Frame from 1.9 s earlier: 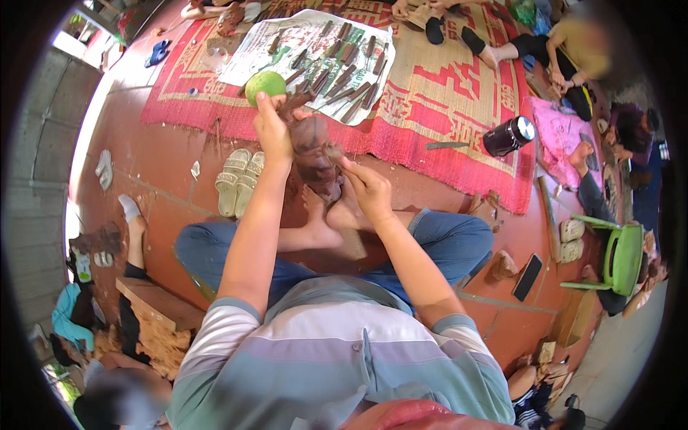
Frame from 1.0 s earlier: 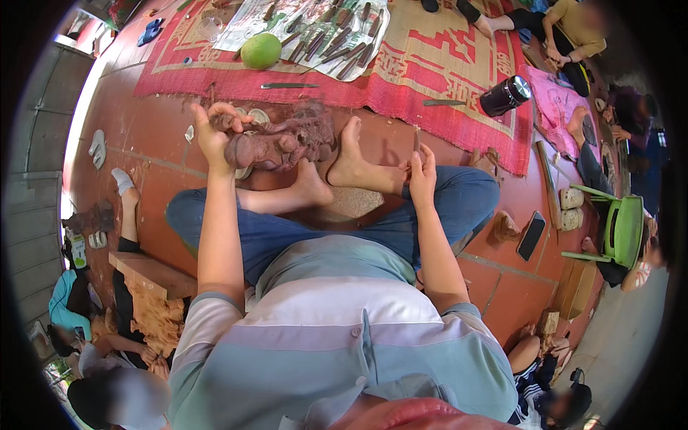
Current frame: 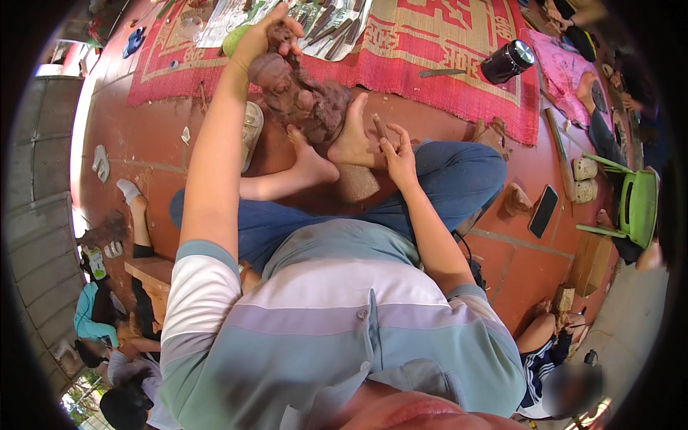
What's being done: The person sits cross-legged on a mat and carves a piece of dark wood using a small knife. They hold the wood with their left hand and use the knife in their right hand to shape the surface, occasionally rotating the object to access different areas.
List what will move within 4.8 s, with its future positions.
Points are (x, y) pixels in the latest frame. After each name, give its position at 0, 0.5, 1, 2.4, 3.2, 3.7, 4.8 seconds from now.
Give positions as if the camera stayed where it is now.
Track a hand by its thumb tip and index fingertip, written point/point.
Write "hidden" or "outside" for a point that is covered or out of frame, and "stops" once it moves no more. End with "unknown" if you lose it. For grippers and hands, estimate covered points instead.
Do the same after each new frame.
dark carved wooden statue: (298, 95) (312, 91) (313, 87) (308, 98) stops
small carving knife: (381, 129) (364, 92) (322, 100) (386, 115) (422, 68) (455, 28) (408, 115)
left hand: (278, 7)/(293, 37) (294, 8)/(314, 38) (286, 24)/(297, 19) (275, 113)/(256, 91) (499, 143)/(498, 132) (398, 65)/(403, 47) (383, 102)/(389, 78)
right hand: (380, 143)/(383, 130) (362, 114)/(358, 106) (343, 113)/(342, 102) (388, 126)/(388, 116) outside (453, 53)/(455, 38) (418, 126)/(416, 105)

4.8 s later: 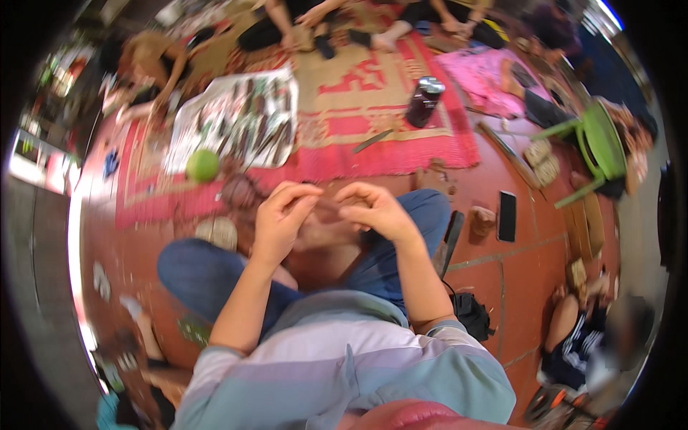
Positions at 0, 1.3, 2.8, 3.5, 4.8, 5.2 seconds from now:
dark carved wooden statue: (247, 204) (247, 204) (229, 227) stops
small carving knife: (333, 202) (257, 146) (288, 198) (299, 203) (294, 222) (294, 224)
left hand: (309, 200)/(309, 179) (251, 188)/(223, 157) (178, 217)/(171, 190) (181, 211)/(175, 181) (175, 214)/(167, 187) (175, 210)/(168, 184)
right hand: (344, 209)/(338, 192) (277, 169)/(267, 157) (291, 206)/(290, 203) (308, 207)/(309, 207) (294, 225)/(295, 222) (295, 226)/(296, 223)

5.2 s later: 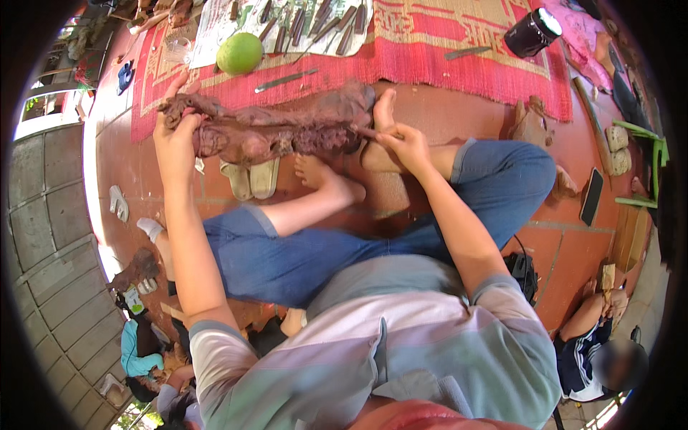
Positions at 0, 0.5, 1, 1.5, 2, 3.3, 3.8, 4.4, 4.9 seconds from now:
small carving knife: (364, 131) (350, 119) (416, 107) (351, 94) (307, 115) (332, 108) (354, 113) (345, 120) (359, 125)
left hand: (193, 113)/(183, 77) (196, 115)/(186, 77) (197, 113)/(186, 77) (192, 116)/(183, 80) (195, 119)/(184, 81) (203, 110)/(195, 72) (199, 107)/(194, 70) (206, 101)/(203, 69) (204, 104)/(200, 69)
right hand: (366, 134)/(367, 130) (361, 130)/(362, 127) (424, 122)/(421, 122) (360, 116)/(360, 109) (328, 128)/(323, 119) (347, 116)/(348, 113) (369, 120)/(375, 117) (354, 120)/(368, 117) (361, 128)/(368, 129)

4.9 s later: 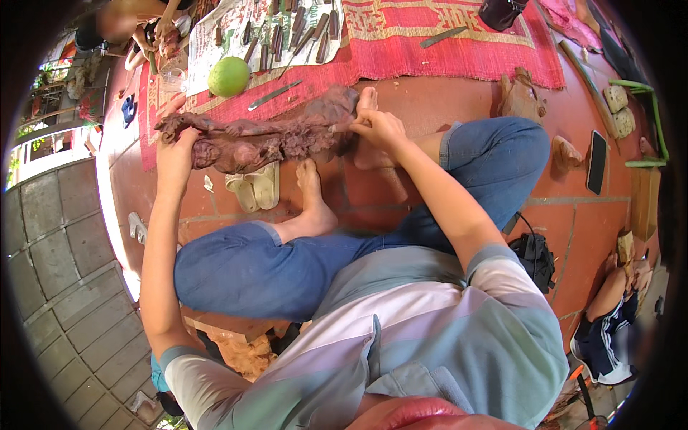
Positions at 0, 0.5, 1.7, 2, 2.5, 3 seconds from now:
small carving knife: (344, 127) (341, 82) (377, 123) (379, 117) (340, 113) (374, 131)
left hand: (193, 131)/(185, 101) (191, 131)/(185, 99) (181, 152)/(173, 128) (181, 142)/(176, 128) (191, 133)/(182, 115) (198, 127)/(185, 112)
right hand: (346, 129)/(353, 129) (352, 83)/(358, 87) (385, 130)/(385, 124) (389, 125)/(388, 118) (356, 120)/(353, 111) (373, 129)/(369, 118)

